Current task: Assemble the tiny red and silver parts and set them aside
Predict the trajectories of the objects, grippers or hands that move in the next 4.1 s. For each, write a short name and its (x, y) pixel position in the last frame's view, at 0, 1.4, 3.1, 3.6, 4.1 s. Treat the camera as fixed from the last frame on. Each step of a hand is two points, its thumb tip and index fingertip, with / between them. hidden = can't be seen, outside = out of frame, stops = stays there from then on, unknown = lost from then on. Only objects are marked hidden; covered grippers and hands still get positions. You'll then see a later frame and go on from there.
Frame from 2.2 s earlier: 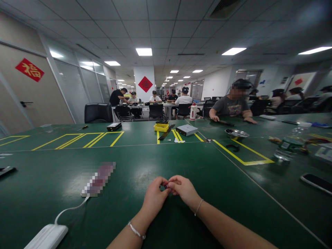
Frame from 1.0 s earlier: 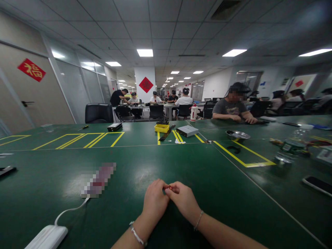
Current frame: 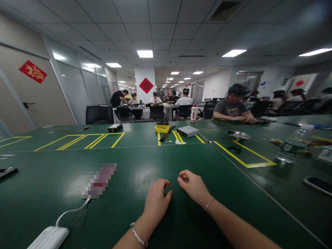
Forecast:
tiny red part: (182, 177) hidden hidden hidden (256, 172)
right hand: (181, 179)/(180, 176) (256, 167)/(257, 162) (257, 177)/(254, 177) (259, 177)/(256, 175) (257, 175)/(256, 172)

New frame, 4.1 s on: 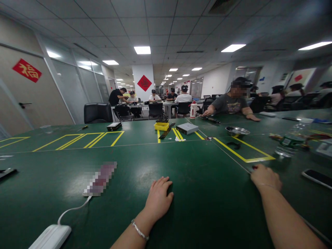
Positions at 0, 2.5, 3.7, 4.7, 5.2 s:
tiny red part: (256, 167) hidden (175, 184) stops
tiny silver and black part: (254, 167) hidden hidden (170, 186) (170, 184)
left hand: (171, 193)/(173, 183) (167, 181)/(172, 185) (171, 184)/(172, 187) (171, 189)/(170, 187) (171, 186)/(170, 187)

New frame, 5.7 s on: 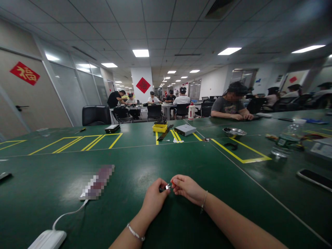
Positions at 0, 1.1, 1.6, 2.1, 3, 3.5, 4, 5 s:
tiny red part: (172, 185) (168, 184) (169, 184) (238, 159) (253, 169) (263, 176) stops
tiny silver and black part: (167, 187) (165, 186) (167, 186) (235, 159) (251, 169) (260, 175) (260, 175) hidden
left hand: (168, 190)/(167, 189) (167, 187)/(166, 188) (168, 189)/(167, 188) (167, 187)/(168, 185) (167, 189)/(169, 189) (167, 189)/(168, 181) (169, 193)/(170, 180) (169, 195)/(173, 187)
right hand: (174, 181)/(172, 183) (170, 185)/(167, 184) (170, 184)/(167, 184) (233, 160)/(233, 160) (262, 169)/(264, 167) (197, 166)/(194, 161) (171, 200)/(166, 182) (253, 171)/(251, 172)

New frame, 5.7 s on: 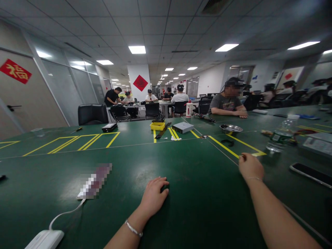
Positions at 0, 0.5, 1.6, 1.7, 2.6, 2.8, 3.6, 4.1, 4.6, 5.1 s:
tiny red part: (257, 170) (257, 170) hidden hidden (170, 167) stops
tiny silver and black part: (242, 157) (185, 167) hidden hidden hidden hidden (163, 169) (165, 168) (165, 172) (163, 171)
left hand: (167, 191)/(170, 184) (170, 186)/(169, 179) (166, 173)/(164, 170) (166, 173)/(165, 170) (164, 171)/(166, 175) (164, 171)/(166, 175) (161, 170)/(165, 177) (164, 171)/(167, 172) (167, 178)/(165, 174) (165, 176)/(166, 171)
right hand: (241, 157)/(241, 155) (185, 169)/(181, 160) (245, 169)/(245, 169) (246, 169)/(245, 170) (172, 168)/(172, 166) (174, 171)/(172, 166) (174, 168)/(172, 166) (174, 168)/(171, 166) (174, 171)/(172, 167) (174, 171)/(173, 166)

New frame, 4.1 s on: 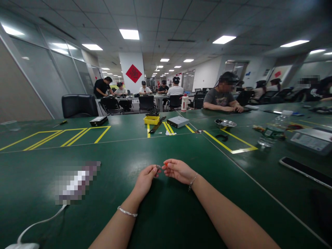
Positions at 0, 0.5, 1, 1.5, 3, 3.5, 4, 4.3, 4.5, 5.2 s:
left hand: (157, 169)/(161, 170) (160, 176)/(159, 172) (159, 174)/(159, 168) (160, 173)/(157, 172) (154, 168)/(157, 165) (154, 166)/(156, 166) (155, 166)/(157, 165) (160, 171)/(158, 166) (156, 167)/(156, 165) (160, 173)/(159, 168)

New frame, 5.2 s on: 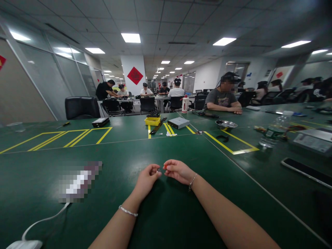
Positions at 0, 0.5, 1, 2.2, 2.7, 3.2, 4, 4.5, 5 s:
tiny red part: (165, 167) (163, 167) (160, 167) (160, 168) hidden hidden (247, 163) hidden hidden
tiny silver and black part: (158, 172) (160, 170) (158, 168) (159, 171) (237, 160) (239, 154) (244, 164) (242, 161) (240, 158)
left hand: (161, 173)/(160, 168) (161, 173)/(162, 170) (159, 171)/(159, 169) (161, 175)/(160, 167) (162, 176)/(161, 171) (161, 177)/(163, 173) (169, 191)/(167, 170) (167, 189)/(168, 174) (167, 188)/(168, 176)
right hand: (169, 169)/(166, 165) (163, 168)/(163, 166) (162, 167)/(160, 166) (162, 168)/(162, 165) (239, 160)/(238, 159) (236, 154)/(238, 151) (188, 164)/(185, 156) (235, 160)/(242, 159) (239, 161)/(239, 158)

